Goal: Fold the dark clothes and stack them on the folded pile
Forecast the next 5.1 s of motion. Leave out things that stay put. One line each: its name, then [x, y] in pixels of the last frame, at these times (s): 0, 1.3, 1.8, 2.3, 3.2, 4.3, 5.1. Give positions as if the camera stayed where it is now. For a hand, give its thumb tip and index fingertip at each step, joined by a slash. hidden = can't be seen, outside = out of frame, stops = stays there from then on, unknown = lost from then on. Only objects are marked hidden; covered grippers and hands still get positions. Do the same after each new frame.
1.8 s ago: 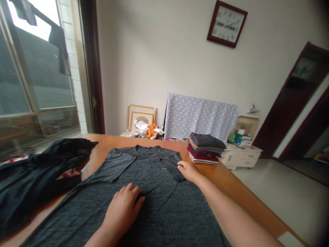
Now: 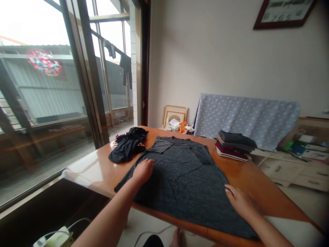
dark grey heathered T-shirt: [180, 177] [180, 165] [181, 164] [180, 166] [179, 181] [177, 186] [177, 186]
left hand: [155, 165]/[156, 163] [160, 143]/[159, 142] [164, 140]/[166, 133] [166, 141]/[165, 136] [153, 153]/[155, 151] [143, 188]/[144, 182] [151, 201]/[154, 192]
right hand: [230, 192]/[226, 187] [215, 158]/[213, 158] unknown

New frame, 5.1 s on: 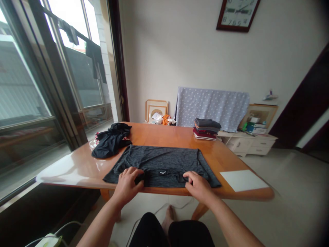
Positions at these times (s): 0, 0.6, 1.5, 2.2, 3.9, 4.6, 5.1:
dark grey heathered T-shirt: [162, 165] [164, 166] [163, 168] [162, 169] [165, 169] [170, 166] [173, 163]
left hand: [141, 181]/[144, 175] [141, 182]/[138, 186] [131, 180]/[132, 178] [113, 171]/[112, 172] unknown
right hand: [189, 184]/[184, 178] [190, 184]/[185, 182] [183, 181]/[183, 185] [182, 178]/[183, 182] [196, 148]/[196, 151] [202, 147]/[203, 149] [200, 144]/[201, 144]

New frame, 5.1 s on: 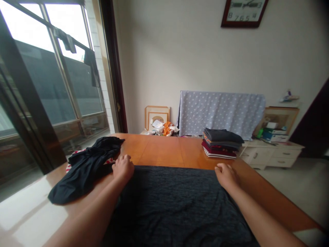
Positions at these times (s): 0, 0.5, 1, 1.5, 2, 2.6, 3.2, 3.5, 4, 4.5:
dark grey heathered T-shirt: [177, 203] [175, 206] [172, 207] [173, 203] [173, 202] [170, 203] [172, 220] [171, 222] [168, 224] [171, 226]
left hand: [131, 162]/[131, 160] [145, 173]/[143, 165] [163, 177]/[159, 168] [161, 176]/[157, 166] [141, 176]/[138, 169] [139, 197]/[140, 188] outside/[130, 243] [125, 245]/[128, 246] [119, 241]/[126, 239] [117, 237]/[126, 227]
right hand: [216, 168]/[216, 167] [204, 177]/[206, 169] [193, 176]/[196, 168] [194, 176]/[197, 167] unknown

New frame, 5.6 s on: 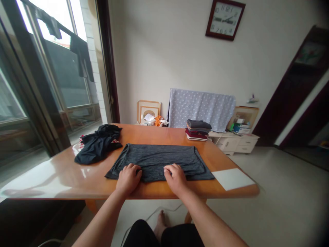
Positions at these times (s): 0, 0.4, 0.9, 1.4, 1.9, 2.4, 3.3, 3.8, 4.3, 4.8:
dark grey heathered T-shirt: [159, 161] [159, 161] [161, 161] [161, 161] [160, 162] [163, 163] [158, 162] [158, 162] [156, 163] [151, 161]
left hand: [141, 171]/[141, 171] [140, 171]/[140, 170] [141, 171]/[140, 170] [140, 171]/[140, 170] [139, 169]/[139, 167] [121, 163]/[118, 161] [207, 174]/[201, 167] [196, 169]/[198, 167] [197, 169]/[198, 167] [169, 164]/[170, 158]
right hand: [167, 171]/[164, 171] [193, 171]/[191, 173] [204, 169]/[204, 171] [202, 170]/[201, 170] [206, 169]/[205, 168] [207, 170]/[206, 168] [202, 163]/[205, 165] [197, 148]/[199, 150] [190, 145]/[192, 144] [172, 136]/[173, 137]

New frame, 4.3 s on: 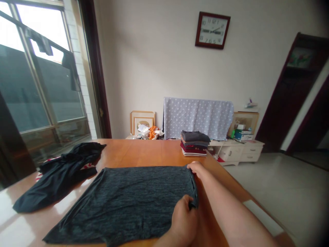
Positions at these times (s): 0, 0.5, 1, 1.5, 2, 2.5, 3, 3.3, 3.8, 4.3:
dark grey heathered T-shirt: [136, 200] [127, 201] [110, 211] [104, 211] [103, 212] [105, 211] [104, 210] stops
left hand: [194, 213]/[195, 208] [149, 212]/[152, 199] [80, 227]/[87, 212] [57, 235]/[65, 218] [57, 228]/[62, 218] [50, 238]/[62, 223] [56, 229]/[61, 226] [70, 219]/[77, 213] [109, 224]/[108, 204] [112, 230]/[108, 203]
right hand: [186, 167]/[188, 166] [161, 157]/[163, 158] [116, 163]/[118, 163] [105, 169]/[107, 169] [105, 168]/[104, 172] [97, 179]/[100, 173] [115, 167]/[117, 171] [135, 183]/[136, 182] [129, 237]/[129, 243] [131, 238]/[130, 244]

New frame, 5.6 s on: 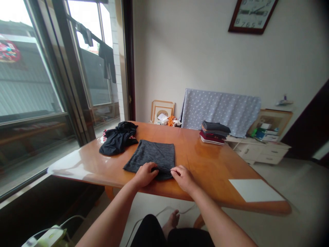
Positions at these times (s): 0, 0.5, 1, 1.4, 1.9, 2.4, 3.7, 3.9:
left hand: [157, 172]/[158, 170] [158, 170]/[156, 172] [157, 173]/[158, 175] [157, 177]/[157, 176] [157, 172]/[157, 173] [129, 167]/[134, 164] [140, 170]/[144, 167] [135, 170]/[140, 166]
right hand: [173, 172]/[171, 173] [176, 176]/[172, 170] [173, 176]/[172, 179] [173, 177]/[172, 179] [175, 173]/[173, 175] [178, 177]/[173, 172] [176, 170]/[174, 168] [179, 170]/[177, 170]

